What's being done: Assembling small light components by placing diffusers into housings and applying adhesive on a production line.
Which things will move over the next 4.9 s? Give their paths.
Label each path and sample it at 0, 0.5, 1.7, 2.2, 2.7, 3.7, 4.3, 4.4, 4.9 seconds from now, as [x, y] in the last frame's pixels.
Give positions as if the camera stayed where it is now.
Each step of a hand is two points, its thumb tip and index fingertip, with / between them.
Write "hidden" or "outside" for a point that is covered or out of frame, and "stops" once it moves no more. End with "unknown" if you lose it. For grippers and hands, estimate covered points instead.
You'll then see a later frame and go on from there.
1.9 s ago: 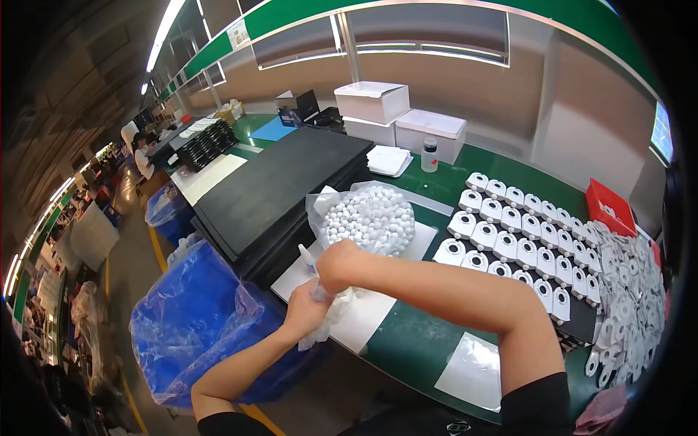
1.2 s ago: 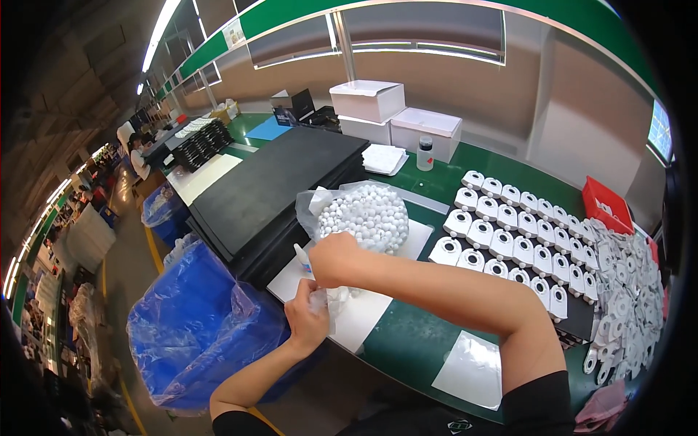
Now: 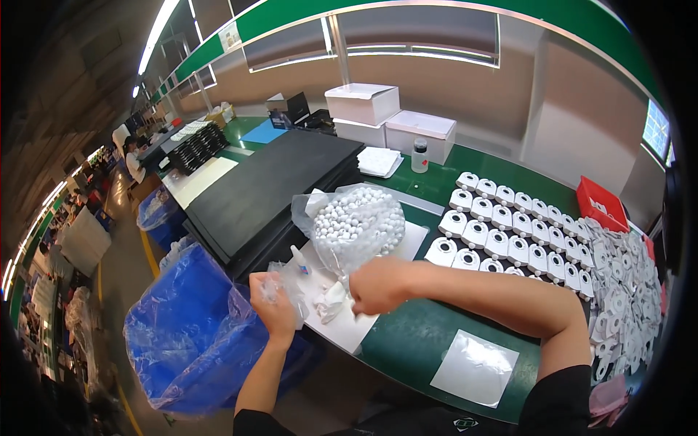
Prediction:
clear bag of white diffusers: [356, 227] [361, 228] [361, 228] [361, 228] [361, 228] [343, 238] [347, 236] [346, 234] [359, 230]
crumpled clear plastic scrap: [287, 292] [283, 340] hidden hidden hidden hidden hidden hidden hidden
left hand: [277, 280]/[275, 281] [267, 348]/[250, 327] [426, 374]/[419, 318] [410, 352]/[406, 332] [310, 240]/[295, 220] [312, 282]/[307, 283] [316, 194]/[312, 188] [314, 186]/[311, 183] [321, 179]/[319, 190]
right hand: [360, 309]/[374, 305] [325, 289]/[328, 281] unknown

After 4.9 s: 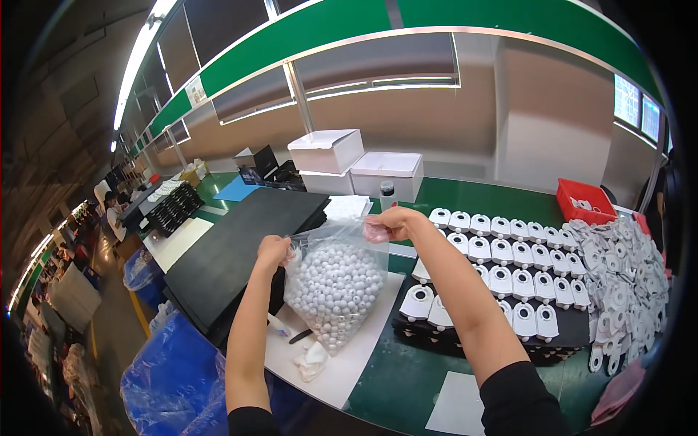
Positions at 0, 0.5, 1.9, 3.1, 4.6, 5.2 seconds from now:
clear bag of white diffusers: [334, 286] [315, 291] [321, 290] [324, 297] [334, 293] [338, 290]
left hand: [289, 239]/[289, 250] [307, 233]/[294, 235] [320, 330]/[326, 314] [299, 280]/[284, 278] [316, 253]/[310, 249] [315, 253]/[312, 259]
right hand: [366, 219]/[365, 227] [366, 236]/[367, 233] [353, 251]/[367, 243] [326, 248]/[326, 238] [367, 249]/[368, 240] [365, 243]/[369, 240]

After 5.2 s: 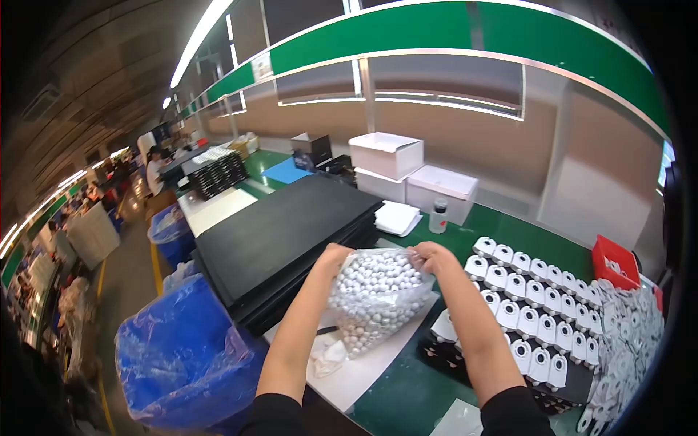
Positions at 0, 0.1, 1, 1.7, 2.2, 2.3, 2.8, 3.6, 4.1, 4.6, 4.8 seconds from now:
clear bag of white diffusers: [376, 294] [374, 296] [369, 296] [408, 309] [423, 321] [420, 325] [413, 335] stops
white plastic light housing: hidden hidden [589, 418] [589, 418] [589, 418] [589, 418] [589, 418] outside outside [485, 424] [480, 427]
left hand: [358, 251]/[353, 256] [349, 255]/[342, 257] [362, 301]/[360, 301] [378, 281]/[376, 276] [371, 262]/[363, 258] [374, 263]/[365, 255] [335, 215]/[328, 226] [506, 393]/[501, 402] [503, 402]/[507, 397] [500, 390]/[505, 385] [498, 394]/[503, 388]
right hand: [409, 253]/[415, 251] [402, 250]/[402, 256] [400, 248]/[397, 246] [447, 311]/[444, 301] unknown

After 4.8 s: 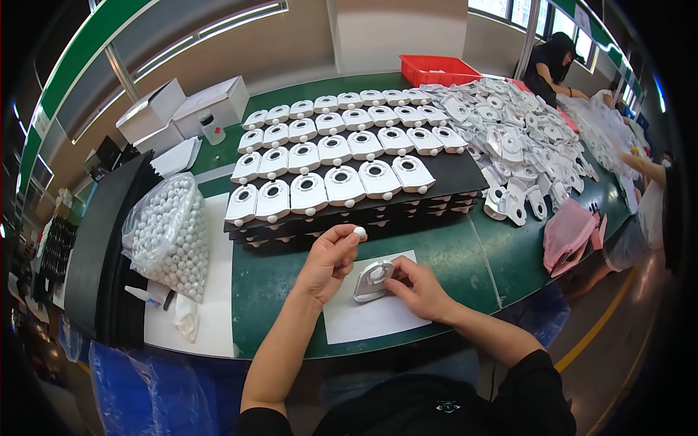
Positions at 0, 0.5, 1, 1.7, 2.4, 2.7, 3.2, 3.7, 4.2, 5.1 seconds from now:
white plastic light housing: [373, 281] [375, 284] [422, 252] [427, 256] [420, 234] [420, 235] [415, 240] [474, 166] [459, 168] [459, 168]
white plastic light housing: hidden hidden hidden hidden hidden hidden [502, 201] [497, 196] [493, 191] [484, 259]
small white dome diffuser: [360, 232] [360, 229] [370, 235] [387, 245] [394, 255] [397, 257] [402, 269] [487, 186] [468, 185] [468, 185]
left hand: [355, 236]/[358, 227] [353, 234]/[357, 227] [360, 239]/[366, 235] [378, 257]/[377, 242] [386, 273]/[377, 260] [386, 276]/[380, 263] [391, 278]/[371, 269] [361, 252]/[356, 237] [349, 238]/[354, 236] [348, 235]/[357, 229]
right hand: [389, 283]/[387, 277] [392, 285]/[388, 276] [415, 259]/[413, 255] [423, 258]/[429, 250] [414, 247]/[409, 232] [415, 249]/[408, 231] [412, 255]/[408, 239] [462, 164]/[460, 156] [487, 182]/[492, 173] [492, 271]/[498, 257]

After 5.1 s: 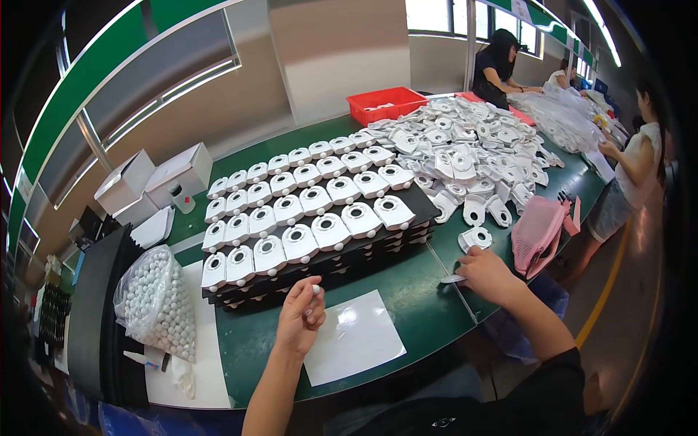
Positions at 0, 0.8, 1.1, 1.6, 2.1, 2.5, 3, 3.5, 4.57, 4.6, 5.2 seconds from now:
white plastic light housing: [454, 279] [344, 323] [345, 322] [347, 324] [373, 282] [367, 282] [396, 218] [413, 202] stops
small white dome diffuser: [316, 289] [315, 281] [312, 280] [320, 283] [344, 297] [349, 302] [402, 246] [424, 215] stops
black foam sheet: [91, 305] [91, 305] [91, 305] [91, 305] [91, 305] [91, 305] [91, 305] [91, 305] [94, 309] [90, 312] [77, 235]
left hand: [310, 287]/[318, 280] [312, 286]/[314, 275] [308, 283]/[316, 273] [317, 290]/[319, 276] [347, 305]/[343, 291] [354, 315]/[348, 296] [343, 309]/[334, 284] [239, 320]/[238, 309] [97, 391]/[100, 395] [94, 392]/[98, 395] [46, 319]/[49, 324]
right hand: [463, 290]/[466, 275] [358, 323]/[356, 319] [359, 322]/[359, 318] [361, 324]/[354, 317] [377, 288]/[367, 279] [374, 291]/[364, 282] [415, 220]/[415, 200] [420, 191]/[420, 191] [455, 205]/[451, 201] stops

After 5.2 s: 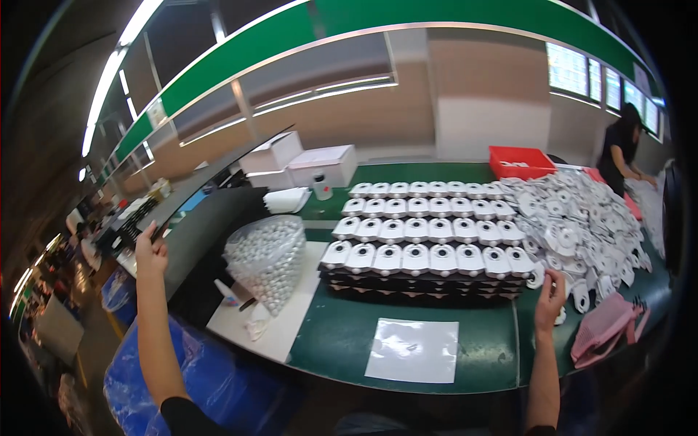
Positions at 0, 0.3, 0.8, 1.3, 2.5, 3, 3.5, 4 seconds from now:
white plastic light housing: [560, 316] [560, 316] [560, 316] [560, 316] [546, 312] [500, 335] [452, 331] [417, 341]
black foam sheet: [216, 177] [351, 162] [433, 225] [435, 226] [429, 230] stops
left hand: [152, 222]/[152, 227] [230, 234]/[237, 240] [318, 234]/[320, 241] [321, 242]/[318, 252] [326, 301]/[331, 298] [421, 290]/[425, 308] [411, 298]/[416, 291] [412, 296]/[414, 288]
right hand: [548, 277]/[546, 272] [549, 278]/[551, 268] [541, 282]/[546, 259] [530, 273]/[537, 253] [537, 323]/[545, 311] [513, 350]/[515, 342] [465, 336]/[465, 331] [430, 344]/[431, 339]

